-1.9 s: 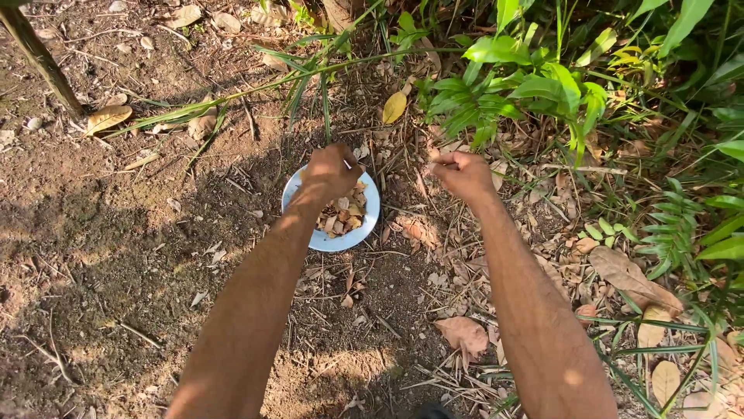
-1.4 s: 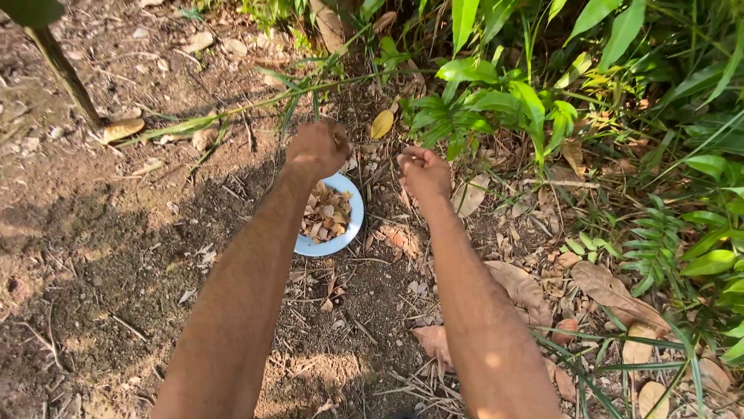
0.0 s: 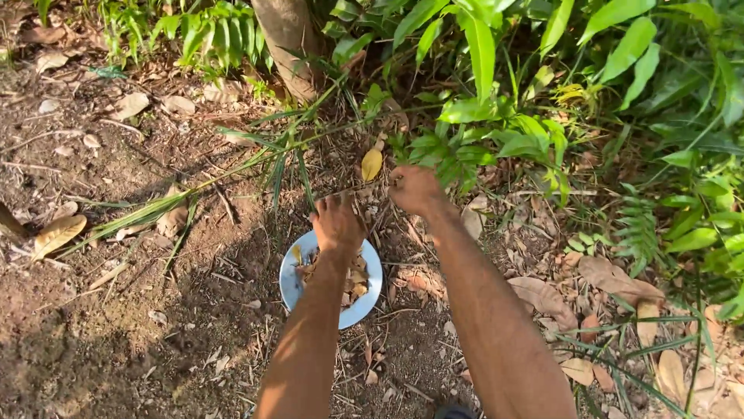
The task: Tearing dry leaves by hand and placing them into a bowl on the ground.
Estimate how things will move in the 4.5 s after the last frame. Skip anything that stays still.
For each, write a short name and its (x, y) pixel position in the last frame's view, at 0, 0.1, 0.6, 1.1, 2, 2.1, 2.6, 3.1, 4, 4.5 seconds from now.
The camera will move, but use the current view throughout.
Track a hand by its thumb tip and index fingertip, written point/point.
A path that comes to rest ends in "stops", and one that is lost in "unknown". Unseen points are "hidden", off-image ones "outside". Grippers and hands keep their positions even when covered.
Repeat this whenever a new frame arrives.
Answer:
yellow oval leaf: (371, 164) (371, 164) (371, 164) (374, 160) (371, 176) (369, 177) (365, 178) (366, 149) (394, 32) (366, 45)
left hand: (357, 222)/(348, 201) (354, 218)/(347, 199) (355, 188)/(351, 179) (349, 192)/(342, 177) (336, 201)/(342, 184) (336, 200)/(341, 185) (344, 190)/(335, 180) (348, 167)/(334, 156) (376, 52)/(370, 50) (358, 70)/(351, 64)
right hand: (389, 193)/(389, 186) (385, 196)/(386, 189) (383, 184)/(383, 177) (379, 171)/(382, 149) (377, 188)/(377, 182) (380, 189)/(372, 186) (375, 183)/(373, 182) (381, 142)/(382, 144) (407, 56)/(402, 58) (373, 85)/(372, 84)

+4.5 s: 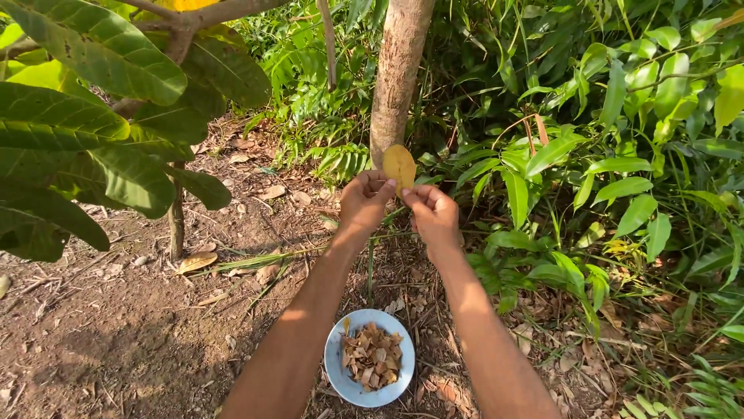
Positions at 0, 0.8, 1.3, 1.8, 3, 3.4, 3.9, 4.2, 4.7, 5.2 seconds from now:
yellow oval leaf: (399, 168) (394, 176) (398, 183) (408, 182) (399, 203) (396, 213) (407, 228) (396, 244) (333, 310) (312, 313)
light blue bowl of leaf pieces: (370, 357) (370, 357) (370, 357) (370, 357) (370, 357) (370, 357) (370, 357) (370, 357) (370, 357) (346, 333)
left hand: (393, 182)/(391, 178) (393, 184)/(387, 167) (394, 190)/(393, 173) (403, 194)/(404, 188) (397, 205)/(396, 191) (392, 215)/(393, 209) (406, 230)/(407, 226) (391, 242)/(393, 231) (327, 320)/(324, 313) (313, 322)/(309, 324)
right hand: (405, 194)/(406, 194) (404, 195)/(407, 186) (418, 184)/(420, 179) (423, 177)/(417, 173) (413, 207)/(408, 187) (411, 215)/(404, 194) (413, 231)/(411, 215) (410, 250)/(415, 241) (398, 319)/(404, 314) (392, 335)/(394, 321)

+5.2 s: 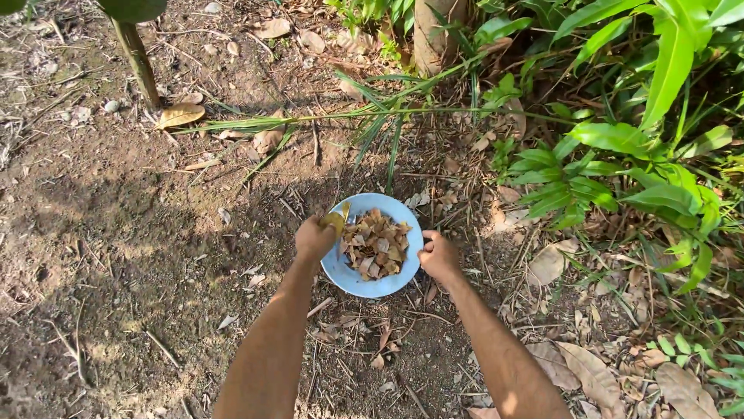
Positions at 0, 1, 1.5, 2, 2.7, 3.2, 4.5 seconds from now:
yellow oval leaf: (334, 220) (312, 175) (351, 92) (349, 66) (388, 124) (387, 111) (315, 185)
light blue bowl of leaf pieces: (371, 244) (332, 217) stops
left hand: (335, 229)/(330, 229) (310, 179)/(305, 176) (355, 108)/(348, 106) (342, 72)/(341, 68) (393, 120)/(394, 124) (391, 113)/(393, 114) (304, 185)/(306, 180)
right hand: (421, 251)/(423, 236) (349, 179)/(368, 160) (350, 90)/(350, 84) (377, 67)/(376, 56) (402, 108)/(402, 111) (405, 90)/(405, 95) (355, 191)/(356, 192)

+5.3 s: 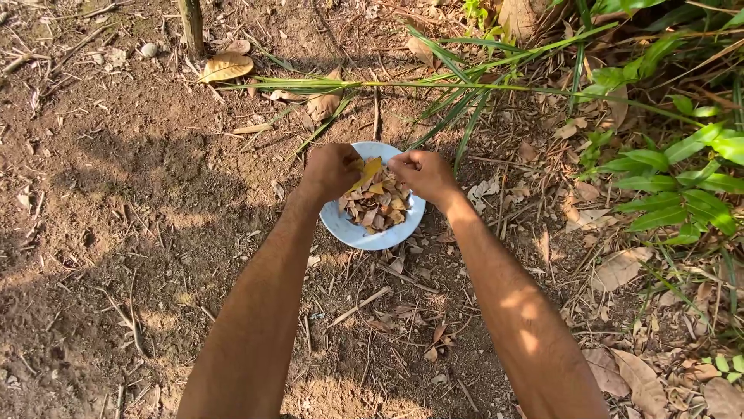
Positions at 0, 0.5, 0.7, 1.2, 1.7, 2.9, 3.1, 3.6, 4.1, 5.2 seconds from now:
yellow oval leaf: (369, 172) (407, 138) (426, 138) (447, 145) (449, 146) (347, 134) (359, 150) (367, 175) (357, 179) (357, 179)
left hand: (361, 173)/(361, 161) (418, 150)/(415, 134) (449, 160)/(437, 127) (441, 146)/(442, 140) (443, 130)/(449, 125) (342, 142)/(340, 134) (352, 157)/(350, 150) (365, 175)/(345, 156) (385, 175)/(358, 154) (400, 208)/(400, 208)
right hand: (396, 163)/(394, 161) (430, 110)/(412, 128) (438, 130)/(436, 122) (457, 141)/(459, 117) (460, 126)/(454, 127) (415, 158)/(414, 151) (402, 170)/(401, 162) (399, 172)/(397, 170) (411, 171)/(408, 163) (486, 198)/(480, 192)

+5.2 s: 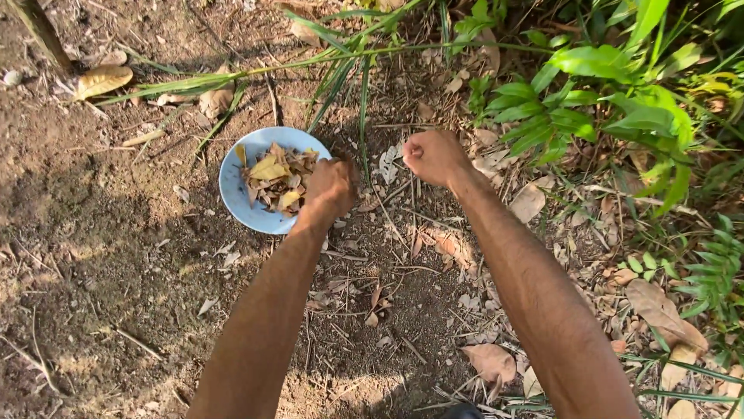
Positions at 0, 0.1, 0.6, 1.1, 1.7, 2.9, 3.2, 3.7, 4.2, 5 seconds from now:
small brown dry leaf: (367, 204) (367, 204) (367, 204) (383, 185) (387, 187) (410, 173) (415, 168) (438, 155) (452, 133) (418, 85)
left hand: (333, 189)/(334, 189) (354, 195)/(359, 192) (360, 204)/(365, 197) (365, 204)/(366, 194) (366, 197)/(369, 194) (386, 176)/(385, 174) (385, 163)/(385, 159) (399, 143)/(399, 138) (407, 117)/(404, 110) (376, 61)/(376, 56)
right hand: (409, 160)/(403, 156) (400, 167)/(394, 163) (388, 189)/(380, 183) (386, 194)/(378, 186) (392, 188)/(391, 185) (416, 169)/(414, 164) (422, 162)/(420, 155) (435, 147)/(434, 136) (448, 119)/(449, 105) (411, 71)/(409, 54)

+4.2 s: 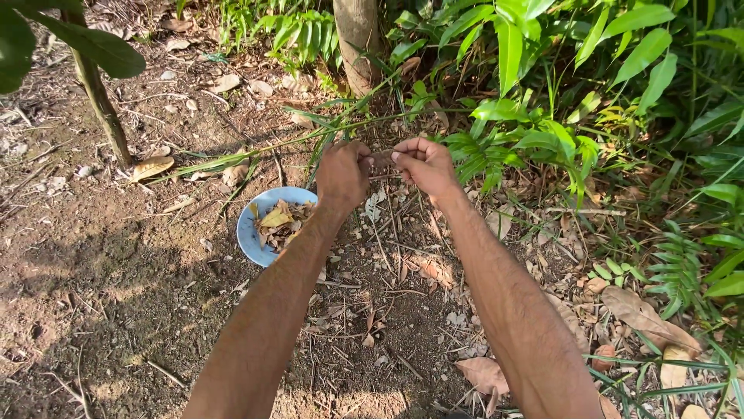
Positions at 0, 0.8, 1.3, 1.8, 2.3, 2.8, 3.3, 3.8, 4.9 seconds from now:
small brown dry leaf: (382, 157) (348, 122) (324, 139) (305, 143) (306, 134) (302, 135) (289, 144) (276, 152) hidden
left hand: (368, 161)/(366, 157) (336, 121)/(336, 118) (315, 145)/(318, 139) (302, 149)/(303, 149) (307, 134)/(305, 136) (298, 131)/(297, 135) (318, 149)/(315, 149) (272, 156)/(279, 154) (278, 172)/(276, 164)
right hand: (397, 160)/(397, 150) (360, 126)/(359, 117) (333, 141)/(332, 134) (314, 146)/(312, 145) (314, 133)/(313, 136) (304, 126)/(304, 131) (346, 133)/(344, 136) (312, 172)/(314, 168) (310, 175)/(307, 171)

